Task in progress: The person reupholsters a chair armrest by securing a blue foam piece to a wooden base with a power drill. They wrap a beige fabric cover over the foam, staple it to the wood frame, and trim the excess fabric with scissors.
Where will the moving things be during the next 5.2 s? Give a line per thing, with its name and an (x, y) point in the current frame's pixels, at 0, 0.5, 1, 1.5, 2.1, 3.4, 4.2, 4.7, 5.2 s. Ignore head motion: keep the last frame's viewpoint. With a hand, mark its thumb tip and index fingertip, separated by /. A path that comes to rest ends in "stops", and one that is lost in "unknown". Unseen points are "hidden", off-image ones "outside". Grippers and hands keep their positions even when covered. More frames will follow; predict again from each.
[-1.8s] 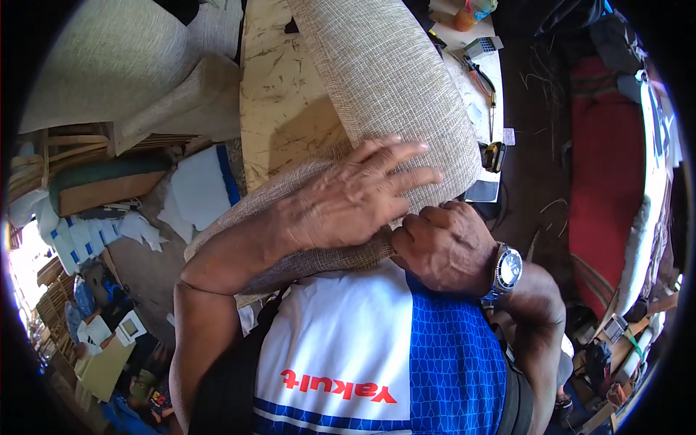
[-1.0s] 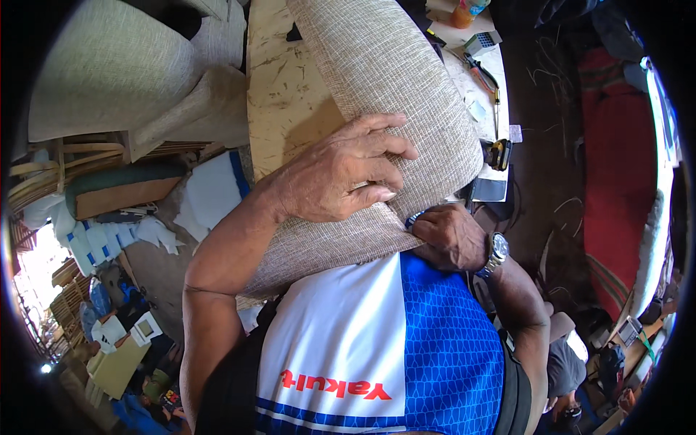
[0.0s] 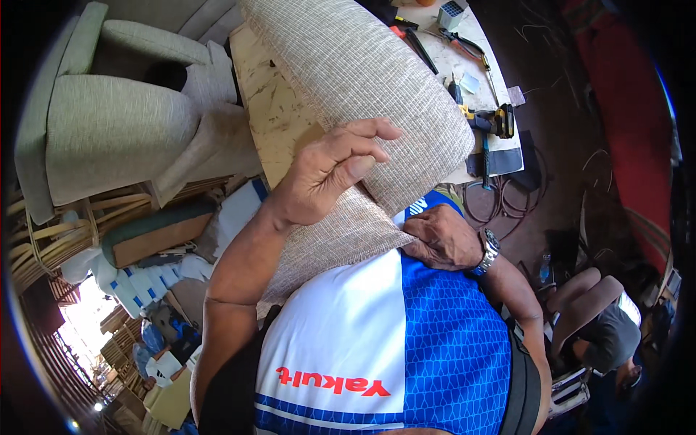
beige fabric armrest cover: (326, 237) (303, 249) (282, 225) (279, 227) (284, 219) (285, 236) (301, 208) (297, 230) (289, 230)
left hand: (370, 168)/(382, 166) (381, 231)/(381, 201) (383, 218)/(374, 202) (376, 216)/(368, 206) (376, 210)/(367, 206) (350, 257)/(311, 215) (317, 284)/(326, 230) (362, 244)/(390, 212) (362, 240)/(385, 210)
right hand: (403, 251)/(407, 237) (403, 240)/(407, 225) (408, 234)/(414, 208) (370, 242)/(390, 213) (382, 230)/(396, 229) (388, 230)/(403, 222) (403, 193)/(410, 201) (392, 197)/(398, 194) (437, 200)/(437, 193)

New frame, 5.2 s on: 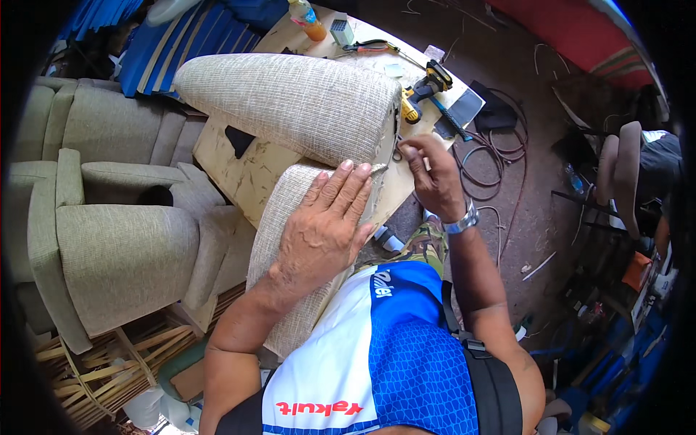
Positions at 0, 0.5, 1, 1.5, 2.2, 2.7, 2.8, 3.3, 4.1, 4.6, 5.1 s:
beige fabric armrest cover: (294, 250) (291, 249) (304, 250) (309, 266) (304, 241) (315, 222) (306, 233) (278, 236) (271, 253) (295, 264) (293, 262)
orange pneumatic staple gun: (329, 74) (329, 74) (329, 74) (329, 74) (329, 74) (329, 74) (329, 74) (329, 74) (312, 66) (504, 88) (432, 202)
left hand: (368, 226)/(367, 182) (370, 220)/(372, 176) (265, 191)/(294, 183) (348, 194)/(321, 154) (354, 189)/(287, 155) (354, 192)/(293, 157) (358, 190)/(296, 156) (370, 194)/(304, 170) (381, 194)/(320, 178) (354, 179)/(298, 150) (345, 179)/(292, 150)
right hand: (408, 149)/(406, 147) (400, 137)/(389, 144) (391, 121)/(390, 126) (392, 123)/(386, 133) (357, 147)/(360, 151) (404, 151)/(401, 153) (426, 137)/(424, 140) (359, 87)/(362, 83) (336, 80)/(344, 74) (487, 133)/(473, 119) (429, 227)/(416, 192)

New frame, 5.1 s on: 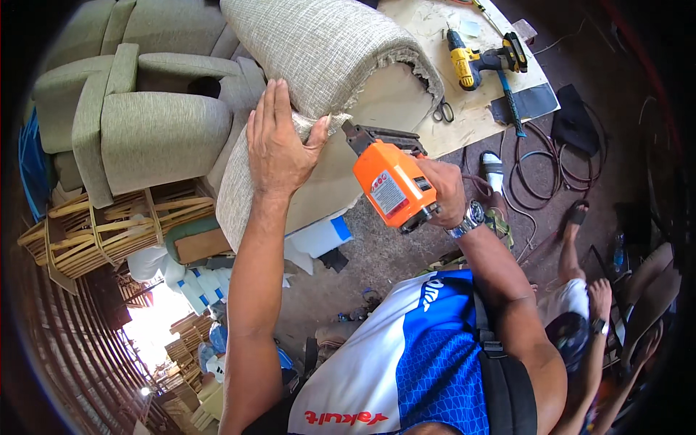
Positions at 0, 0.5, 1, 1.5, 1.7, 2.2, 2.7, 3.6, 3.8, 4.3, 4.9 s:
orange pneumatic staple gun: (391, 177) (380, 169) (384, 165) (388, 161) (406, 149) (461, 127) (466, 122) (466, 115) stops
blue-handled claw hammer: (509, 98) (509, 98) (509, 98) (509, 98) (509, 98) (509, 98) (509, 98) (511, 87) (507, 74) (504, 77) outside
left hand: (326, 120)/(281, 82) (328, 119)/(281, 81) (324, 116)/(279, 82) (331, 118)/(281, 82) (327, 121)/(276, 83) (319, 151)/(269, 102) (326, 158)/(270, 111) (335, 147)/(282, 103) (345, 133)/(287, 87) (334, 154)/(276, 110) (311, 140)/(279, 105)
right hand: (399, 200)/(398, 159) (393, 193)/(389, 149) (393, 188)/(392, 146) (394, 185)/(395, 143) (407, 175)/(409, 145) (451, 161)/(473, 133) (452, 152)/(479, 134) (525, 114)/(528, 105) (529, 84)/(542, 87) (505, 146)/(506, 141) (358, 62)/(376, 35)

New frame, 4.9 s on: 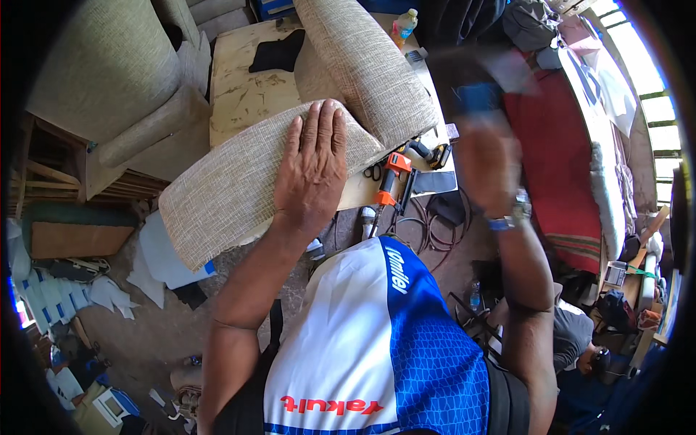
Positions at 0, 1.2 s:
blue-handled claw hammer: (481, 98) (421, 150)
right hand: (455, 135)/(465, 127) (424, 175)/(435, 177)

